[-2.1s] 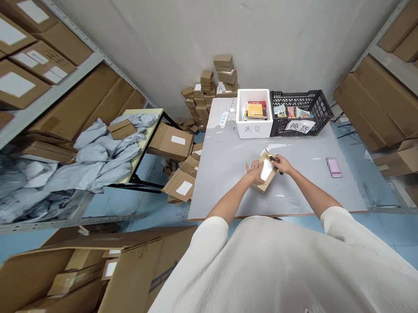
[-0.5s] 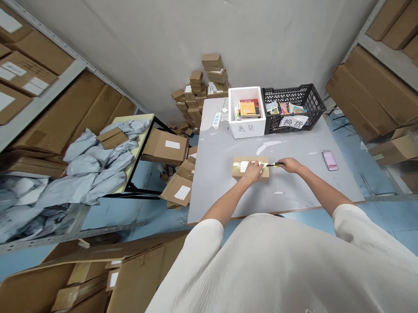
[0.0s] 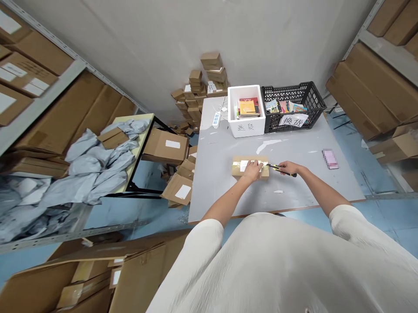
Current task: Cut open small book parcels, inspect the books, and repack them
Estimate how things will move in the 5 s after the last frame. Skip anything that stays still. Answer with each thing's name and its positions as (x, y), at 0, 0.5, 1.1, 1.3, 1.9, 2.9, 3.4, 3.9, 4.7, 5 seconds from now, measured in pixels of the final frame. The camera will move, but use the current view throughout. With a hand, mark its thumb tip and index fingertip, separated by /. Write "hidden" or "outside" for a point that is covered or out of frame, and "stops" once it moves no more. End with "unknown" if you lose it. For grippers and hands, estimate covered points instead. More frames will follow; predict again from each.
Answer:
black and yellow utility knife: (282, 170) (285, 176) (284, 169) (279, 167) (278, 168) (278, 167) (280, 162) (292, 165) (289, 170) (289, 170)
left hand: (259, 177)/(261, 167) (259, 177)/(262, 167) (259, 165)/(261, 156) (259, 166)/(263, 156) (259, 164)/(262, 157) (259, 165)/(260, 158) (260, 166)/(261, 157) (263, 172)/(260, 161) (255, 171)/(255, 162) (240, 174)/(232, 164)
right hand: (276, 172)/(280, 172) (278, 175)/(281, 176) (279, 166)/(281, 169) (279, 168)/(276, 167) (279, 171)/(274, 166) (279, 170)/(275, 165) (280, 165)/(277, 160) (292, 170)/(293, 169) (275, 166)/(273, 162) (269, 168)/(267, 162)

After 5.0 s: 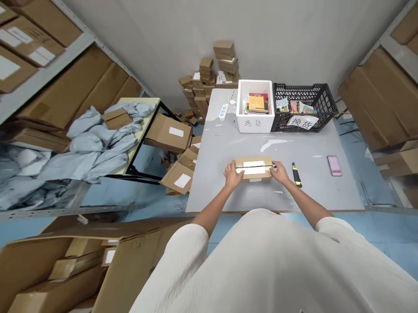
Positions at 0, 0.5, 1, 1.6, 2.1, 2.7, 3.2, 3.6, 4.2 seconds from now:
white foam wrapping sheet: hidden hidden (250, 171) (250, 171) (250, 171) (250, 171) (254, 170) (256, 171) (260, 166)
left hand: (242, 170)/(235, 160) (243, 171)/(239, 160) (243, 174)/(244, 177) (241, 183)/(242, 166) (241, 182)/(241, 157) (241, 182)/(240, 158) stops
right hand: (271, 168)/(270, 162) (269, 158)/(266, 151) (267, 157)/(266, 154) (258, 167)/(264, 153) unknown

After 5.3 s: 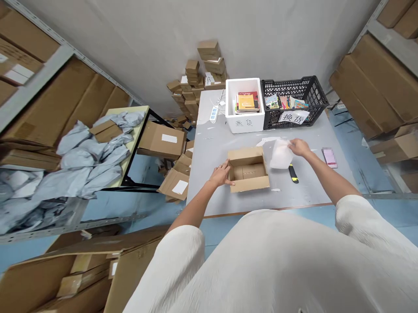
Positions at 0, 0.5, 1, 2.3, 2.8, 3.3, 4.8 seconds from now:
small cardboard box: (248, 170) (247, 170) (248, 168) (225, 145) stops
white foam wrapping sheet: (281, 154) (276, 173) (276, 175) (276, 175) (276, 175) (275, 173) (249, 178)
left hand: (234, 185)/(232, 171) (235, 185)/(232, 168) (224, 174)/(215, 163) unknown
right hand: (289, 146)/(289, 145) (278, 165)/(276, 159) (273, 174)/(268, 164) (240, 153)/(242, 147) (266, 163)/(267, 160) (280, 174)/(277, 171) (264, 182)/(263, 177)

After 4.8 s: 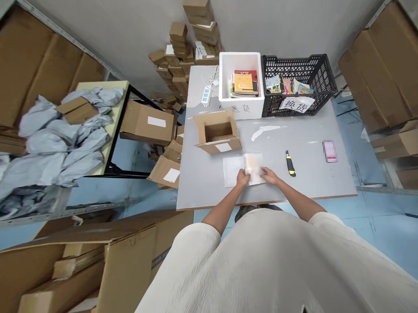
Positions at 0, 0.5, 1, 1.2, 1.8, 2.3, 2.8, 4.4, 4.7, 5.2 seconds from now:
white foam wrapping sheet: (244, 170) (248, 168) (239, 172) (235, 170) (239, 170) (240, 171) (239, 171) (223, 174) (232, 176) (252, 175)
small green and yellow book: (255, 168) (265, 166) (259, 170) (255, 170) (263, 167) (275, 170) (274, 171) (268, 166) stops
left hand: (250, 174)/(248, 173) (258, 173)/(261, 170) (249, 179)/(247, 172) (247, 179)/(244, 172) (256, 177)/(261, 170) (250, 185)/(252, 178) (254, 182)/(253, 174) (221, 170)/(222, 170) (244, 171)/(247, 170) (251, 175)/(252, 169)
right hand: (260, 175)/(259, 169) (268, 165)/(270, 161) unknown

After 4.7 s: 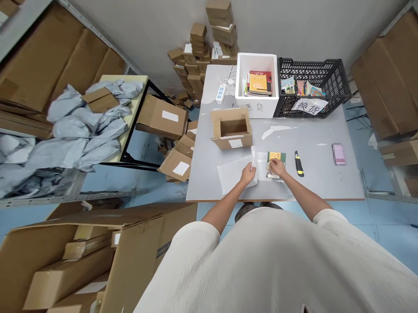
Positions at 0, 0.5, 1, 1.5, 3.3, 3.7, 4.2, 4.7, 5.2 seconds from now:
white foam wrapping sheet: (242, 171) (261, 172) (256, 175) (266, 168) (235, 126) (238, 131) (233, 131) stops
left hand: (254, 168)/(256, 167) (260, 172)/(261, 166) (261, 169)/(262, 169) (262, 166)/(261, 164) (226, 123)/(227, 123) (229, 128)/(230, 129) (249, 134)/(253, 133) (267, 170)/(271, 164) (262, 176)/(262, 168)
right hand: (271, 163)/(269, 162) (276, 164)/(276, 162) (268, 170)/(267, 169) (270, 164)/(269, 162) (235, 125)/(236, 117) (253, 130)/(252, 123) (272, 145)/(270, 141) (282, 170)/(281, 165) (275, 169)/(276, 166)

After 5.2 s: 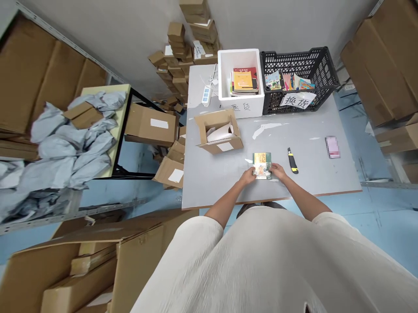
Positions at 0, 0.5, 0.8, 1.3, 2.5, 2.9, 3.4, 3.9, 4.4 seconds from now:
small green and yellow book: (263, 165) (262, 165) (259, 163) (251, 165) (257, 161) (252, 162) (257, 152) (262, 146) (280, 125)
left hand: (256, 176)/(256, 168) (259, 175)/(258, 169) (260, 164)/(260, 163) (244, 167)/(245, 167) (250, 159)/(251, 161) (244, 159)/(245, 161) (251, 164)/(250, 164) (255, 161)/(254, 159) (273, 139)/(270, 139)
right hand: (269, 169)/(269, 165) (266, 168)/(269, 166) (261, 165)/(264, 163) (260, 168)/(260, 167) (257, 168)/(254, 166) (262, 169)/(261, 165) (265, 163)/(266, 160) (268, 161)/(270, 155) (288, 140)/(289, 138)

